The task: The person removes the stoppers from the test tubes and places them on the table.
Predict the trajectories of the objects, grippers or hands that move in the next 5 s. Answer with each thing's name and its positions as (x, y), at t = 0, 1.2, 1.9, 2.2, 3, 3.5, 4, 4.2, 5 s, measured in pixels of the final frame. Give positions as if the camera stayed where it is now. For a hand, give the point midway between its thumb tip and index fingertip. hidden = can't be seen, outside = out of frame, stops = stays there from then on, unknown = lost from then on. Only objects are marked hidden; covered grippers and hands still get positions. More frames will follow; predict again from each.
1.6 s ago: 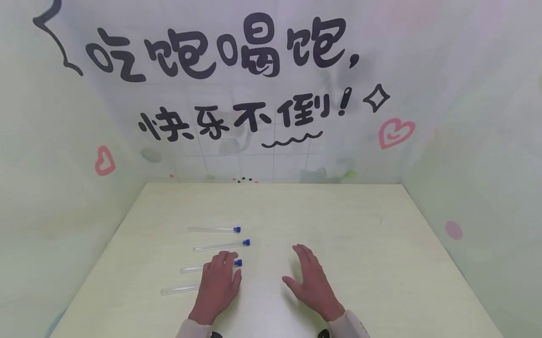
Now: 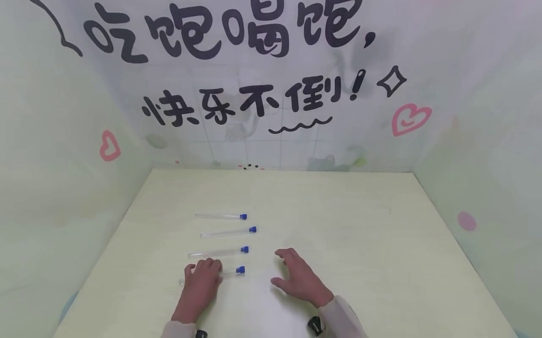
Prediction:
clear test tube: (208, 276) (244, 270) (252, 272) (254, 274) (256, 279) (258, 277) (262, 274) (261, 272) (259, 267)
blue stopper: (240, 270) (278, 269) (287, 268) (289, 270) (288, 269) (292, 270) (297, 271) (296, 269) (298, 264)
left hand: (215, 275) (248, 270) (256, 272) (258, 274) (263, 276) (265, 276) (269, 273) (267, 272) (263, 265)
right hand: (267, 266) (271, 268) (277, 270) (280, 272) (280, 267) (284, 270) (289, 273) (287, 271) (288, 261)

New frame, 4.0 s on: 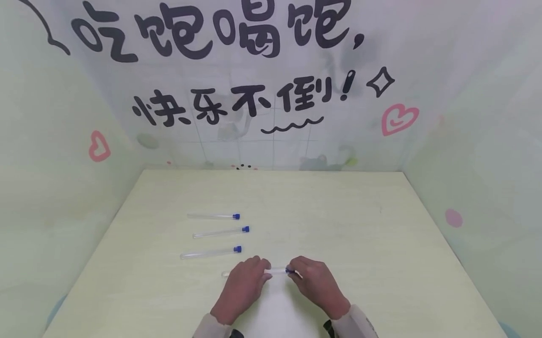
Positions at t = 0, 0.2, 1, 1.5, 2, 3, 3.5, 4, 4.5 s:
clear test tube: (255, 272) (253, 270) (252, 266) (237, 263) (222, 268) (217, 282) stops
blue stopper: (290, 269) (288, 268) (290, 262) (305, 259) (326, 259) (333, 272) stops
left hand: (262, 272) (260, 271) (255, 264) (239, 264) (225, 271) (222, 281) (224, 282) (226, 283) (229, 275)
right hand: (281, 271) (280, 269) (281, 260) (295, 259) (314, 260) (323, 276) (320, 274) (319, 272) (312, 263)

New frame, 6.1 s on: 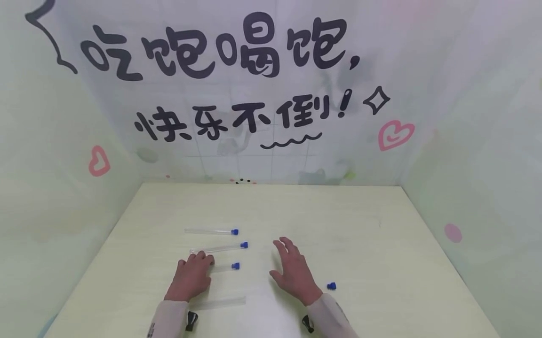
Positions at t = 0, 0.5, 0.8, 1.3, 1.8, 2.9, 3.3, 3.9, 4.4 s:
clear test tube: (204, 270) (205, 270) (211, 266) (226, 268) (234, 276) (245, 276) (248, 275) (251, 274) (251, 271)
blue stopper: (235, 267) (237, 265) (244, 262) (258, 264) (267, 271) (277, 273) (280, 272) (284, 274) (286, 271)
left hand: (204, 270) (203, 267) (210, 265) (224, 267) (232, 277) (243, 277) (246, 275) (249, 276) (250, 272)
right hand: (265, 256) (255, 260) (252, 262) (251, 264) (258, 274) (269, 273) (272, 272) stops

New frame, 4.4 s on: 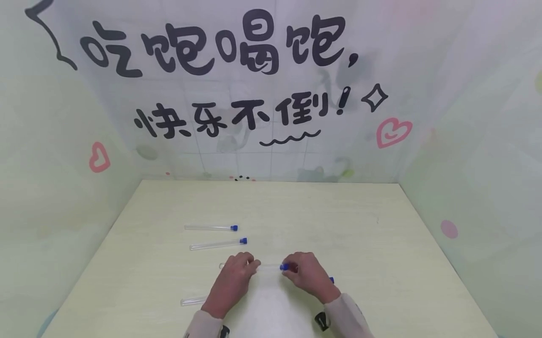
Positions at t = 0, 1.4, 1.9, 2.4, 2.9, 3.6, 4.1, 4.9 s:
clear test tube: (251, 267) (221, 261) (213, 267) stops
blue stopper: (285, 267) (319, 253) (327, 258) (326, 258) stops
left hand: (249, 268) (217, 261) (212, 266) (207, 266) (211, 264) (215, 256) (217, 246) (213, 240)
right hand: (274, 270) (310, 255) (318, 259) (319, 259) (317, 255) (308, 250) (293, 241) (263, 234)

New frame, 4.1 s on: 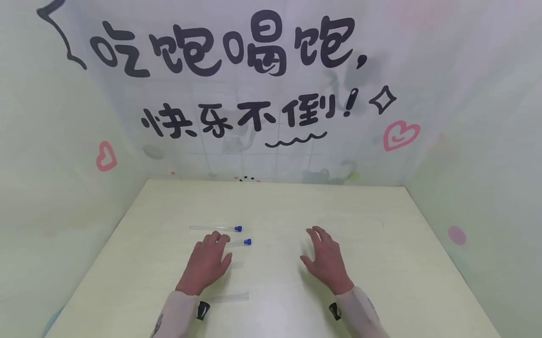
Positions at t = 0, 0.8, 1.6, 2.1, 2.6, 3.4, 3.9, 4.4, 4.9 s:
clear test tube: (219, 245) (219, 245) (218, 245) (219, 246) (226, 248) (240, 256) (245, 254) stops
blue stopper: (247, 242) (247, 242) (247, 242) (247, 244) (255, 247) (271, 254) (276, 252) stops
left hand: (222, 247) (218, 240) (214, 246) (215, 247) (221, 247) (236, 256) (242, 255) (241, 256) (243, 251)
right hand: (297, 243) (267, 236) (251, 238) (251, 240) (249, 246) (263, 257) (267, 255) stops

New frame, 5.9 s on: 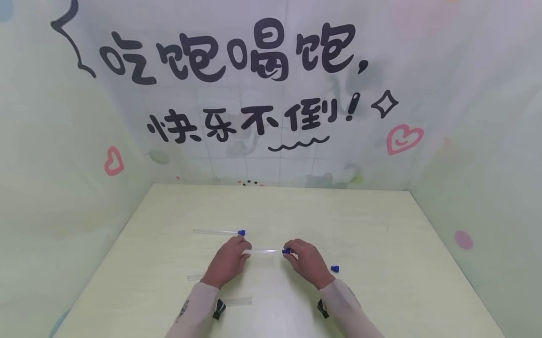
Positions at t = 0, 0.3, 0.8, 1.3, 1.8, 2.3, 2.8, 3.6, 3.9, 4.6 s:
clear test tube: (247, 252) (241, 248) (231, 247) (225, 247) (220, 252) stops
blue stopper: (286, 251) (295, 246) (316, 241) (333, 241) (335, 248) stops
left hand: (243, 253) (236, 249) (228, 248) (220, 248) (214, 253) (217, 248) (224, 235) (227, 227) (223, 223) (216, 226)
right hand: (277, 253) (285, 248) (305, 243) (322, 245) (326, 251) (323, 246) (314, 233) (286, 228) (276, 226) (268, 224)

